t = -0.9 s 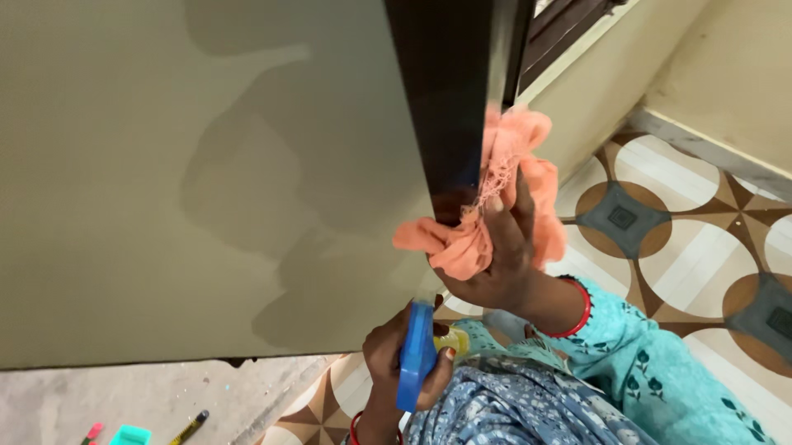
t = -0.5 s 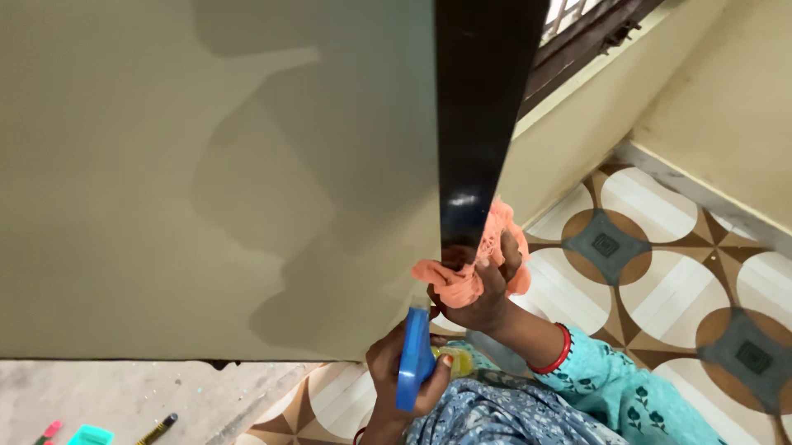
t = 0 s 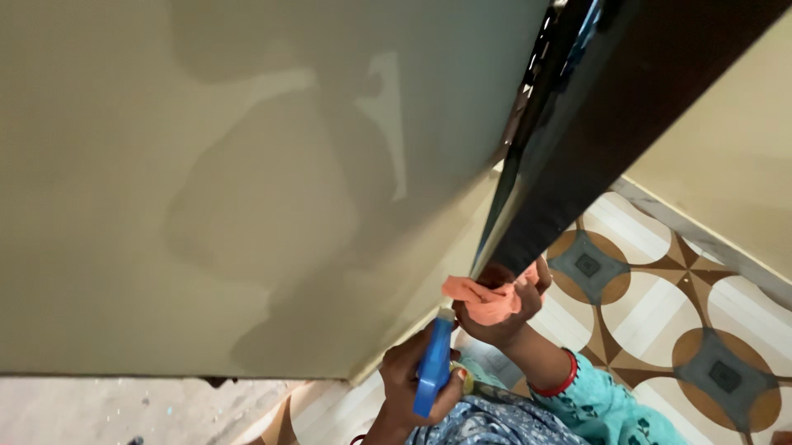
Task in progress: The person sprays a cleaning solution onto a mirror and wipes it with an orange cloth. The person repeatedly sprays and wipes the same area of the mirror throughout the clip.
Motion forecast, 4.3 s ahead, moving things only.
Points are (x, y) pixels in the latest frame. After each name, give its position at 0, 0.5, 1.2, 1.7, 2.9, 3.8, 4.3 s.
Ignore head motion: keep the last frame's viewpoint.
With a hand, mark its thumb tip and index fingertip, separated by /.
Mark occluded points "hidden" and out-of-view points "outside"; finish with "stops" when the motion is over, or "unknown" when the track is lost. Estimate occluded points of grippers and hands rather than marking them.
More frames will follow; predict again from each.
orange cloth: (490, 298) (471, 280) (488, 280) (501, 263) (483, 270) (490, 262) (468, 278)
spray bottle with blue head: (437, 366) (410, 336) (415, 334) stops
dark-framed mirror panel: (594, 124) (550, 132) (554, 147) (574, 135) (563, 128) (568, 115) (571, 122)
left hand: (456, 371)/(443, 321) (426, 348)/(429, 300) (435, 345)/(442, 304) (432, 348)/(438, 301) (437, 334)/(437, 290) stops
right hand: (468, 295)/(499, 262) (449, 276)/(505, 246) (470, 270)/(507, 251) (491, 248)/(537, 236) (486, 259)/(497, 239) (489, 260)/(507, 248) (468, 272)/(476, 251)

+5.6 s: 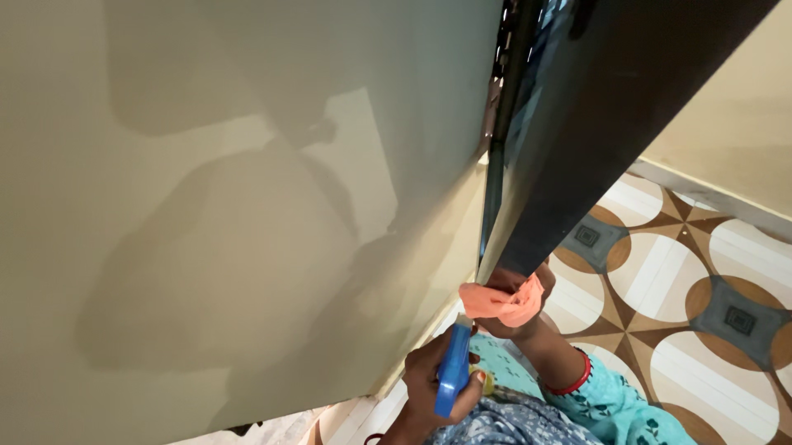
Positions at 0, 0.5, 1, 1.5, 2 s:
orange cloth: (505, 302) (510, 288) (497, 305) (496, 299) (523, 274)
spray bottle with blue head: (457, 368) (457, 366) (451, 368) (434, 361) (451, 342)
left hand: (476, 374)/(464, 324) (477, 372)/(465, 322) (469, 374)/(458, 323) (453, 366)/(441, 318) (471, 348)/(466, 303)
right hand: (505, 292)/(509, 273) (511, 282)/(514, 264) (503, 293)/(505, 276) (501, 287)/(503, 272) (537, 266)/(547, 254)

